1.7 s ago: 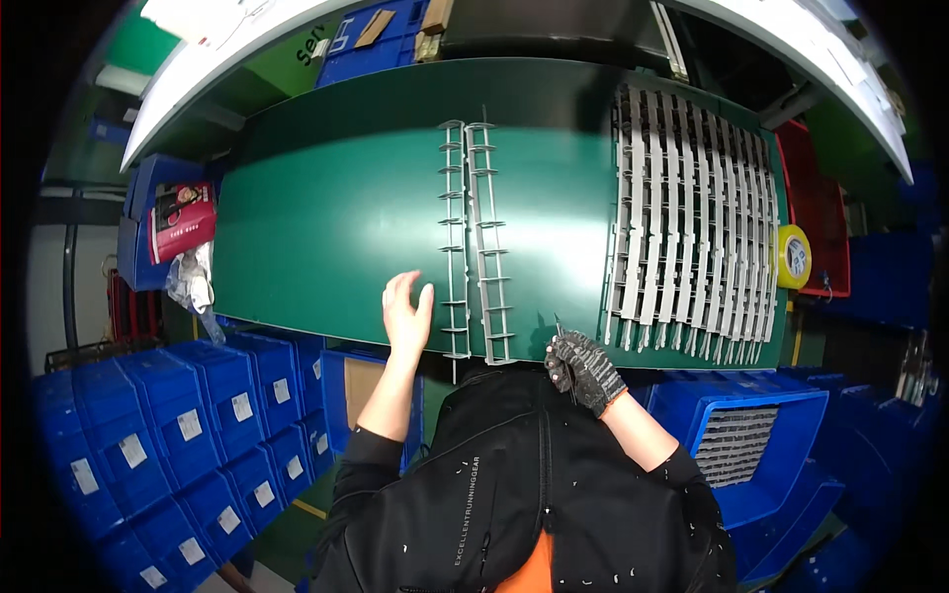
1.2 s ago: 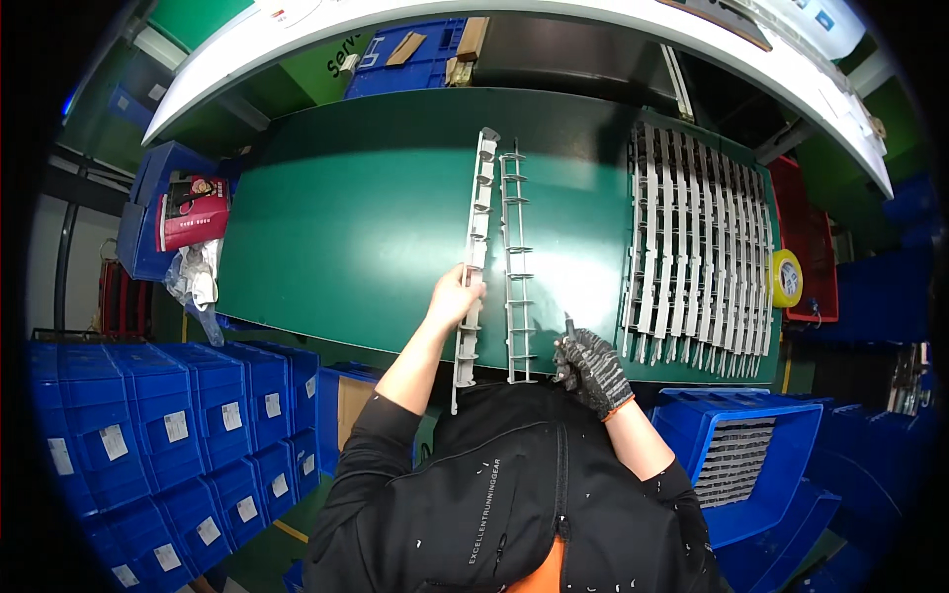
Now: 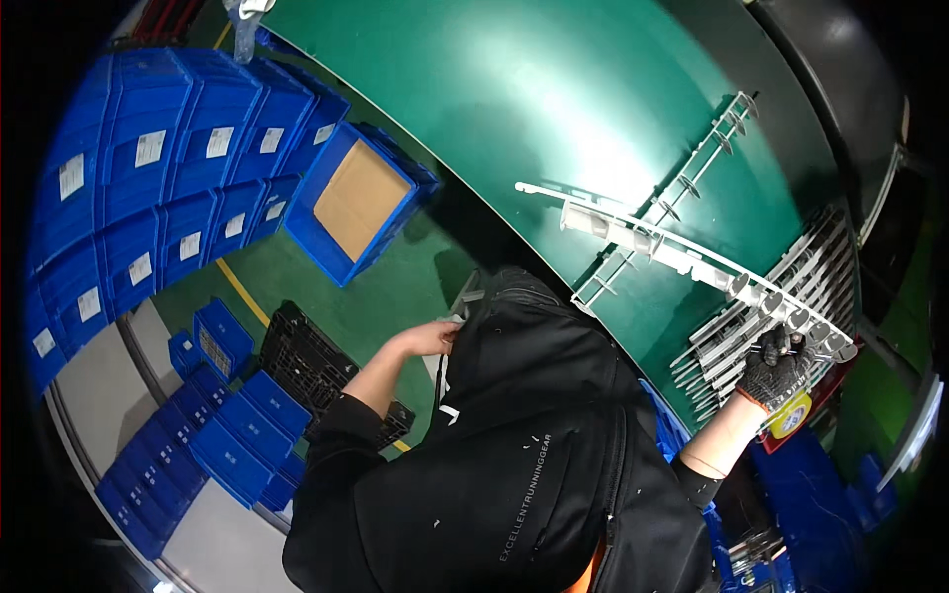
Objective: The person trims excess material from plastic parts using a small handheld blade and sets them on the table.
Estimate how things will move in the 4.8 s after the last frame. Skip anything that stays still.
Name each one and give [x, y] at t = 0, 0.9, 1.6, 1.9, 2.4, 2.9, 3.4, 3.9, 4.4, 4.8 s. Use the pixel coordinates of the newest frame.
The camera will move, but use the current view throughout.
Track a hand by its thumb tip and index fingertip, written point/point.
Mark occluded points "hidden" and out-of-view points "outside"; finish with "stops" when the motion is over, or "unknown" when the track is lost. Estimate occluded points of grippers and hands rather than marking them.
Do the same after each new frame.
long grey plastic finned part: [690, 262] [698, 282] [673, 284] [679, 276] [680, 238] [680, 237] [673, 241] [710, 308] [716, 301] [703, 325]
small handheld trimming blade: hidden hidden [761, 310] [760, 301] [744, 270] [723, 294] [704, 278] [804, 367] [759, 337] [720, 314]
left hand: [455, 347]/[465, 327] [464, 345]/[468, 334] [608, 213]/[620, 212] [664, 274]/[674, 272] [668, 236]/[677, 229] [669, 231]/[669, 236] [665, 231]/[666, 235] [652, 249]/[655, 263] [615, 247]/[633, 245] [618, 272]/[637, 270]
right hand: [812, 334]/[798, 334] [805, 347]/[798, 339] [737, 290]/[724, 287] [736, 282]/[715, 269] [744, 296]/[729, 294] [726, 311]/[717, 304] [697, 297]/[701, 293] [795, 352]/[781, 318] [743, 324]/[724, 316] [721, 334]/[716, 312]

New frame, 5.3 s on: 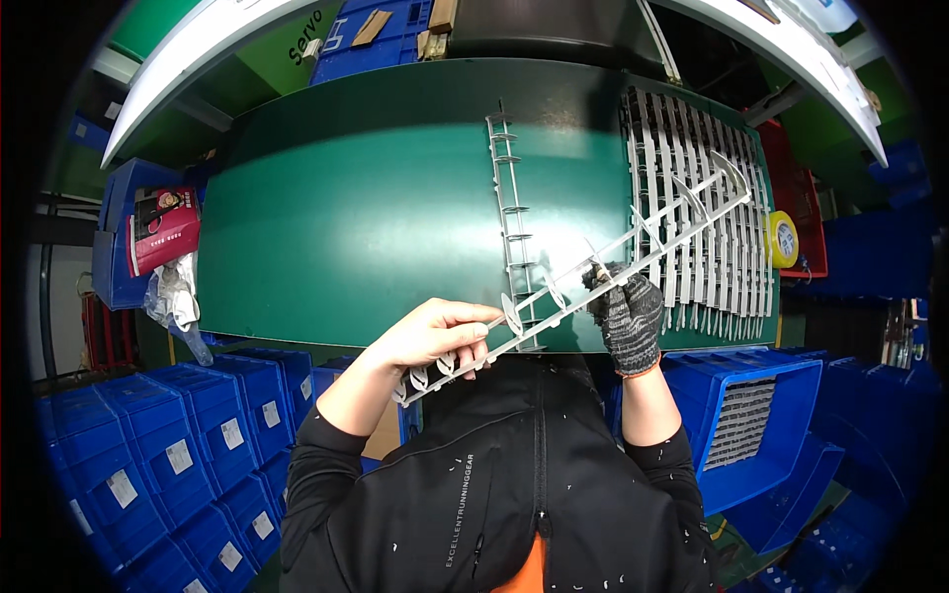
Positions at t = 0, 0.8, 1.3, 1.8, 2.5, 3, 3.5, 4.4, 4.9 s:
long grey plastic finned part: [560, 296] [565, 292] [522, 264] [557, 234] [544, 206] [575, 175] [588, 218] [489, 219] [443, 227]
small handheld trimming blade: [595, 274] [579, 281] [557, 287] [578, 255] [528, 276] hidden hidden [519, 269] [540, 257]
left hand: [483, 331]/[503, 320] [490, 324]/[508, 320] [501, 322]/[500, 318] [517, 310]/[511, 298] [491, 279]/[502, 289] [495, 276]/[493, 282] [495, 286]/[505, 285] [435, 262]/[463, 261] [431, 287]/[439, 278]
right hand: [603, 281]/[593, 278] [581, 290]/[574, 288] [575, 296]/[568, 297] [564, 271]/[561, 275] [539, 287]/[535, 283] [543, 308]/[533, 335] [571, 233]/[559, 238] [517, 278]/[517, 279] [523, 275]/[531, 259]

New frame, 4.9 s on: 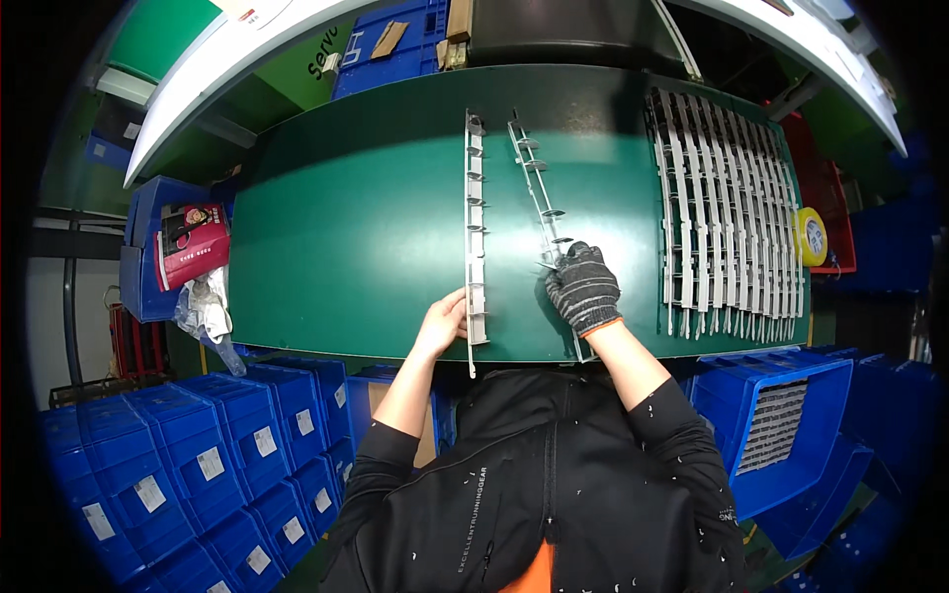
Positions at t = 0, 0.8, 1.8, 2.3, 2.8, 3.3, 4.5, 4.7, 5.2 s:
long grey plastic finned part: [550, 237] [302, 289] [464, 365] [468, 366] [475, 367] [315, 311] [516, 294] [508, 289] [501, 293]
small handheld trimming blade: [574, 267] [615, 244] [600, 282] [530, 313] [567, 287] [610, 264] [591, 257] [544, 297] [570, 276]
left hand: [465, 297]/[472, 288] [242, 193]/[273, 177] [518, 283]/[524, 294] [514, 284]/[524, 293] [521, 290]/[528, 298] [264, 235]/[291, 231] [520, 264]/[546, 304] [508, 252]/[535, 279] [503, 257]/[532, 279]
right hand: [556, 283]/[564, 267] [600, 260]/[579, 268] [590, 290]/[593, 286] [534, 330]/[535, 321] [560, 308]/[563, 316] [608, 271]/[605, 269] [575, 270]/[577, 252] [554, 311]/[562, 304] [578, 294]/[584, 293]

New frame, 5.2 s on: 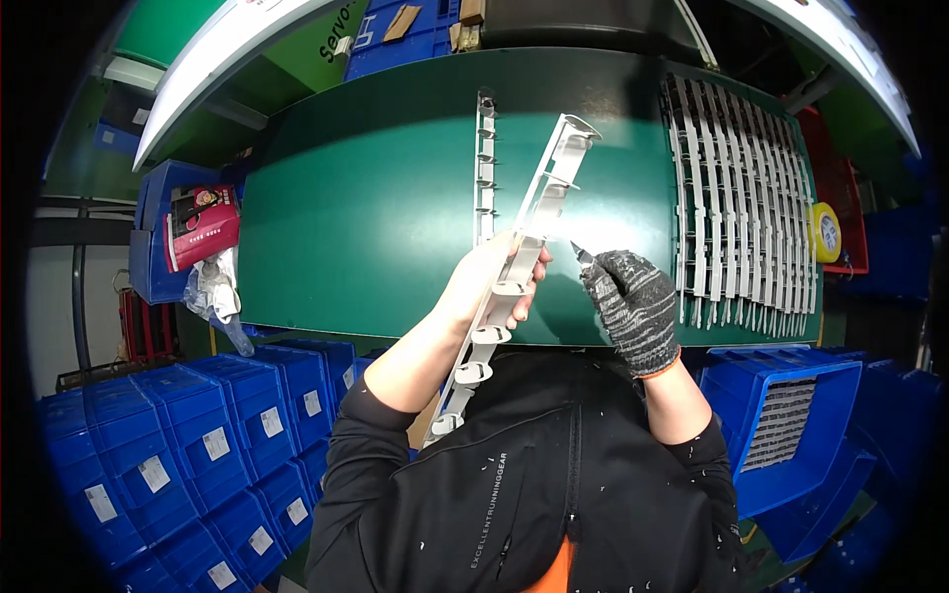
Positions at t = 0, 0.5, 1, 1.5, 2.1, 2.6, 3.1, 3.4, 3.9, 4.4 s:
long grey plastic finned part: [512, 271] [514, 274] [503, 269] [528, 278] [546, 285] [605, 213] [595, 201] [601, 196] [594, 171] [597, 213]
small handheld trimming blade: [581, 255] [556, 281] [592, 259] [580, 240] [616, 229] [764, 189] [545, 306] [563, 269] [596, 252] [617, 241]
left hand: [514, 233]/[543, 258] [518, 239]/[544, 257] [509, 228]/[529, 255] [539, 257]/[528, 272] [550, 264]/[550, 274] [487, 290]/[492, 300] [502, 268]/[507, 291] [531, 271]/[537, 285] [538, 271]/[528, 276] [532, 283]/[518, 252]
right hand: [590, 274]/[595, 273] [565, 291]/[573, 287] [594, 278]/[589, 281] [594, 254]/[590, 254] [602, 245]/[597, 244] [735, 188]/[723, 180] [566, 308]/[562, 307] [581, 282]/[579, 289] [579, 299]/[567, 321] [603, 260]/[614, 242]

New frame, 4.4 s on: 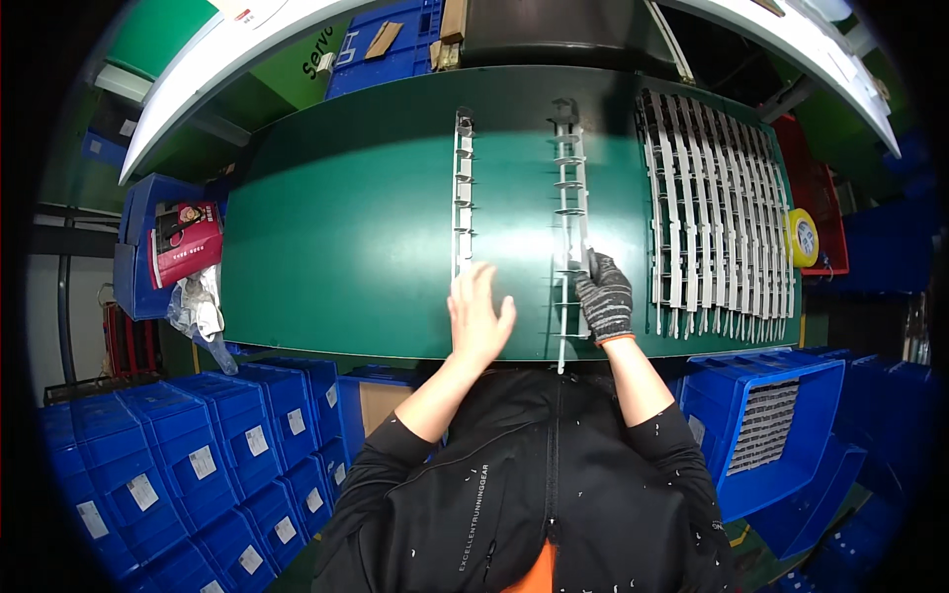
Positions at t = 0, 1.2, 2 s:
long grey plastic finned part: [463, 231] [428, 252] [504, 277]
long grey plastic finned part: [571, 230] [555, 232] [542, 273]
small handheld trimming blade: [592, 256] [573, 268] [571, 298]
left hand: [508, 302]/[493, 271] [450, 303]/[435, 279] [496, 306]/[500, 282]
right hand: [578, 276]/[588, 258] [568, 277]/[580, 260] [554, 322]/[545, 308]

